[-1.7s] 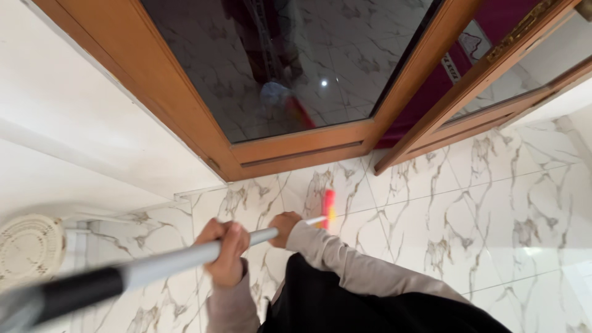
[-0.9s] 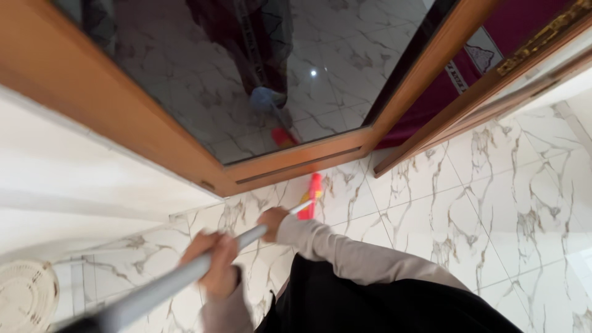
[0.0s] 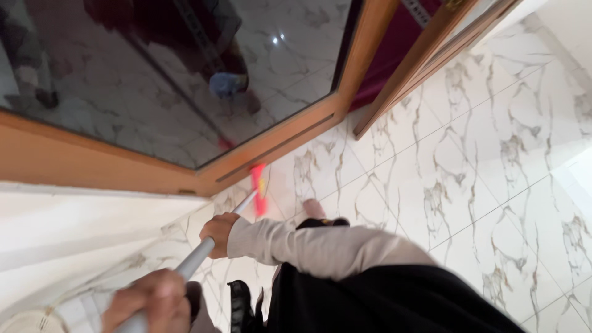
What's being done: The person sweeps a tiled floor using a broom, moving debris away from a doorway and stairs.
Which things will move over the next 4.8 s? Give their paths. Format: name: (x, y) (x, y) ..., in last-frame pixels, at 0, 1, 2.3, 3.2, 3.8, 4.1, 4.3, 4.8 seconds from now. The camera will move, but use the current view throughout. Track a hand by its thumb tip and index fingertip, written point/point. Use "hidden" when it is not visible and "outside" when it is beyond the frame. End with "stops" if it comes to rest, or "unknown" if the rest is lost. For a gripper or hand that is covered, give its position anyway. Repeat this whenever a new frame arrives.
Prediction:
red broom with a long grey handle: (201, 253) (292, 215) (324, 234) (383, 267) (444, 257) (433, 230) (435, 205) (446, 159)
left hand: (168, 284)/(164, 299) (300, 240)/(276, 248) (319, 246)/(314, 253) (422, 269)/(412, 274) (487, 264)/(466, 275) (481, 221)/(466, 232) (472, 195)/(460, 204) (476, 148)/(464, 160)
right hand: (216, 248)/(219, 248) (283, 203)/(287, 197) (313, 232)/(315, 227) (355, 265)/(356, 261) (409, 255)/(413, 252) (403, 230)/(404, 226) (406, 211)/(409, 209) (417, 169)/(420, 164)

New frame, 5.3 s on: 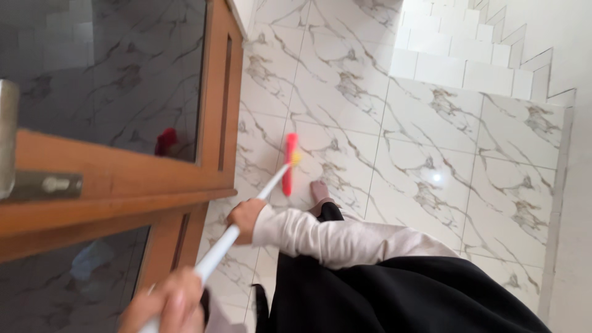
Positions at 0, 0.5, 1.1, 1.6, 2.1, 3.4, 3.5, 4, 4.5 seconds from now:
red broom with a long grey handle: (228, 239) (235, 178) (244, 112) (230, 50) (233, 10) outside outside outside outside
left hand: (168, 280)/(164, 301) (185, 178)/(181, 201) (230, 78)/(226, 105) outside/(221, 8) outside outside outside outside outside
right hand: (234, 241)/(235, 232) (242, 192)/(243, 185) (245, 134)/(243, 129) (227, 80)/(229, 75) (234, 46)/(241, 47) outside outside outside outside

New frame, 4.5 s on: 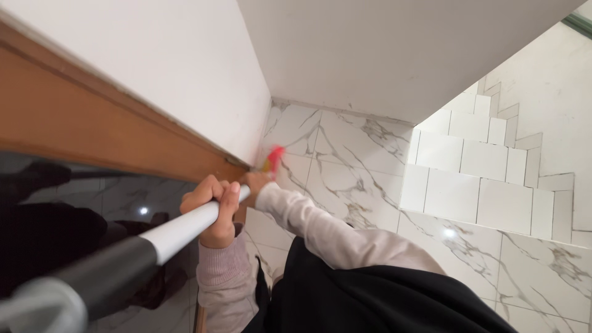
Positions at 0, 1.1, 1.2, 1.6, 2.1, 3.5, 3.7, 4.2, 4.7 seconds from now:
red broom with a long grey handle: (242, 193) (232, 110) (246, 103) (234, 77) (257, 61) (436, 65) (484, 62) (536, 116) (464, 145)
left hand: (234, 182)/(215, 208) (222, 76)/(214, 97) (229, 68)/(218, 89) (223, 30)/(210, 50) outside/(195, 14) (492, 7)/(473, 7) (555, 3)/outside outside (544, 130)/(541, 115)
right hand: (233, 199)/(240, 196) (233, 128)/(232, 123) (245, 123)/(245, 117) (234, 102)/(236, 101) (257, 90)/(260, 92) (401, 84)/(403, 84) (445, 85)/(443, 89) (475, 140)/(469, 141) (426, 153)/(426, 158)

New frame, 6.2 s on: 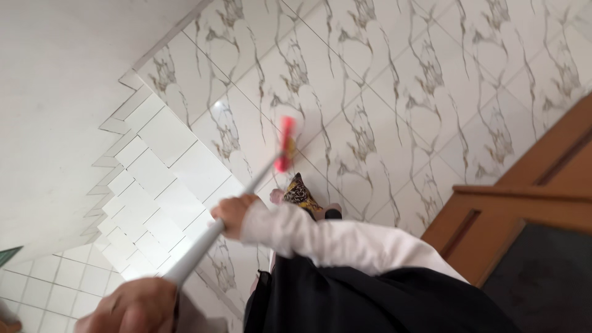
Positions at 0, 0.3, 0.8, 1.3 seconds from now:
red broom with a long grey handle: (211, 235) (217, 213) (143, 172) (203, 112)
left hand: (146, 292)/(141, 319) (132, 240)/(129, 268) (28, 192)/(30, 208) (131, 90)/(131, 114)
right hand: (216, 226)/(225, 225) (234, 213)/(236, 213) (174, 185)/(176, 181) (230, 131)/(228, 129)

